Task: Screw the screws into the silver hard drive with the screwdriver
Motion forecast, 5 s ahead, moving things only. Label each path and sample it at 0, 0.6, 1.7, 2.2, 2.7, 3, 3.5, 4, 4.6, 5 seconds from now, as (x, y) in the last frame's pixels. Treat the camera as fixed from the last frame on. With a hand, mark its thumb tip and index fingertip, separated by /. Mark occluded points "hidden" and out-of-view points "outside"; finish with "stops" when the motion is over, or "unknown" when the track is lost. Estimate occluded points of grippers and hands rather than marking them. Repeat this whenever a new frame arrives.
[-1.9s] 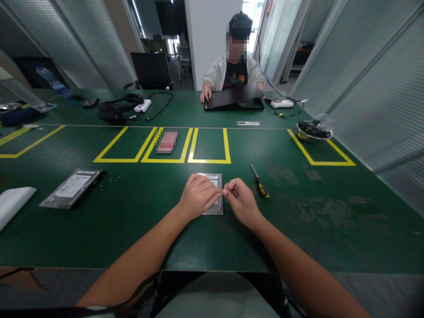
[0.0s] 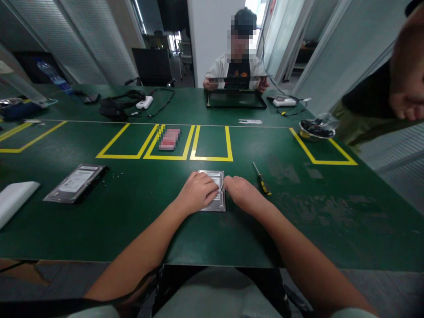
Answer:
black and yellow screwdriver: (262, 181) (262, 181) (262, 181) (262, 181) (262, 181) (262, 181) (260, 177) (255, 169) (250, 170) (247, 170)
left hand: (218, 192)/(216, 190) (218, 192)/(216, 190) (218, 192)/(216, 190) (219, 195)/(221, 193) (221, 196)/(224, 192) stops
right hand: (229, 186)/(226, 190) (224, 185)/(222, 182) (225, 188)/(225, 186) (227, 190)/(228, 185) (228, 189)/(228, 183) (253, 173)/(257, 170) (258, 182)/(260, 177) (258, 165)/(265, 159) (254, 166)/(262, 159) (250, 169)/(258, 161)

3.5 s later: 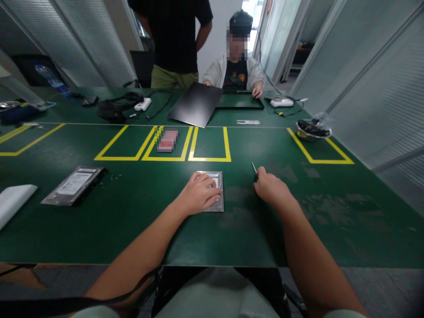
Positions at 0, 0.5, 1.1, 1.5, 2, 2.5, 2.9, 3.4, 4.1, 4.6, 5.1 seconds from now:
black and yellow screwdriver: (257, 177) (252, 169) (246, 170) (244, 170) (243, 171) (243, 171) (239, 171) (232, 171) (230, 170) (227, 174) (227, 170)
left hand: (219, 196)/(222, 193) (219, 196)/(222, 193) (219, 197)/(222, 193) (219, 196)/(223, 192) (219, 196)/(221, 193) (219, 196)/(221, 193) (218, 196)/(222, 193) (219, 196)/(222, 193) (216, 192)/(213, 192) (215, 190)/(213, 190) (213, 189)/(210, 184)
right hand: (256, 182)/(257, 177) (254, 165)/(261, 159) (250, 166)/(259, 159) (246, 169)/(255, 161) (246, 170)/(254, 160) (245, 172)/(253, 161) (241, 173)/(248, 160) (235, 171)/(234, 157) (225, 172)/(226, 166) (229, 172)/(226, 173) (229, 169)/(227, 169)

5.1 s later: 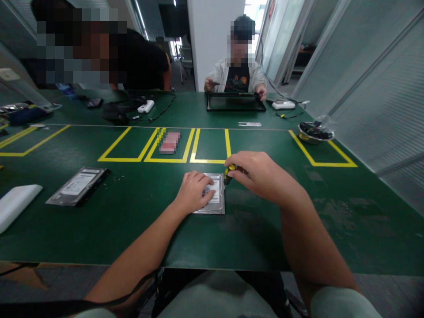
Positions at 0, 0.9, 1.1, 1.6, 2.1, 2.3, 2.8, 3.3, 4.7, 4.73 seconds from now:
right hand: (230, 172)/(229, 172) (230, 166)/(228, 171) (235, 167)/(226, 171) (231, 168)/(225, 168) (231, 168)/(226, 166) (235, 168)/(225, 169) (232, 169)/(223, 166) (231, 168)/(222, 166) (230, 169)/(224, 168) (229, 169)/(225, 169)

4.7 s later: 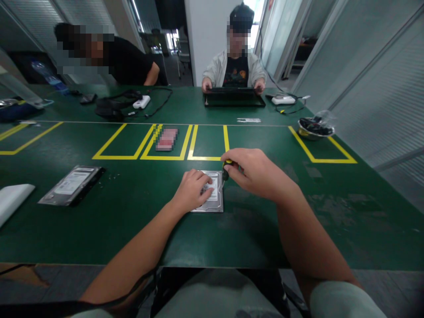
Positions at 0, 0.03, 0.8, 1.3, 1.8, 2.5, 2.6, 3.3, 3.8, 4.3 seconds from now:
right hand: (228, 166)/(222, 166) (227, 166)/(223, 166) (231, 164)/(221, 163) (227, 165)/(222, 166) (224, 162)/(224, 164) (222, 164)/(221, 164) (220, 167)/(220, 170) (217, 171)/(212, 169) (217, 170)/(211, 168) (219, 170)/(215, 170)

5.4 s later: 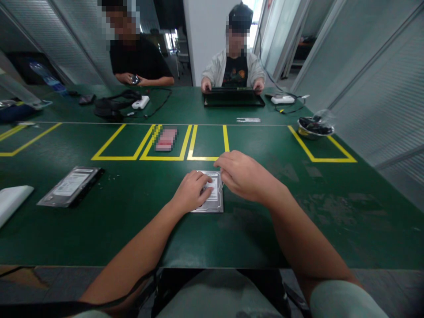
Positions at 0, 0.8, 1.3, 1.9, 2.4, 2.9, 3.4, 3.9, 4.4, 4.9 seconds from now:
left hand: (211, 188)/(210, 184) (211, 188)/(211, 184) (211, 188)/(210, 184) (212, 188)/(210, 185) (214, 189)/(212, 187) (219, 194)/(218, 189) stops
right hand: (221, 170)/(217, 170) (219, 167)/(216, 169) (218, 168)/(217, 168) (220, 167)/(222, 167) (225, 168)/(223, 165) (228, 167)/(220, 165) (228, 168)/(219, 166) (226, 169)/(224, 168) (223, 168)/(225, 167) (231, 168)/(222, 170)

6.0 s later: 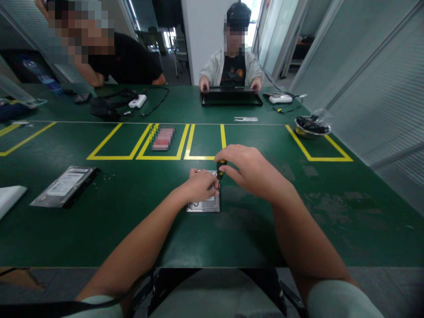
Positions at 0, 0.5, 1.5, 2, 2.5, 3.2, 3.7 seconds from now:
black and yellow screwdriver: (221, 170) (220, 169) (234, 171) (279, 177) (274, 185) (270, 183) (267, 185)
left hand: (216, 191)/(215, 190) (214, 193)/(213, 183) (208, 216)/(209, 180) (209, 215)/(210, 180) unknown
right hand: (224, 166)/(215, 165) (222, 171)/(214, 165) (235, 174)/(237, 169) (278, 178)/(284, 181) (274, 191)/(279, 190) (268, 187)/(273, 187) (272, 187)/(277, 186)

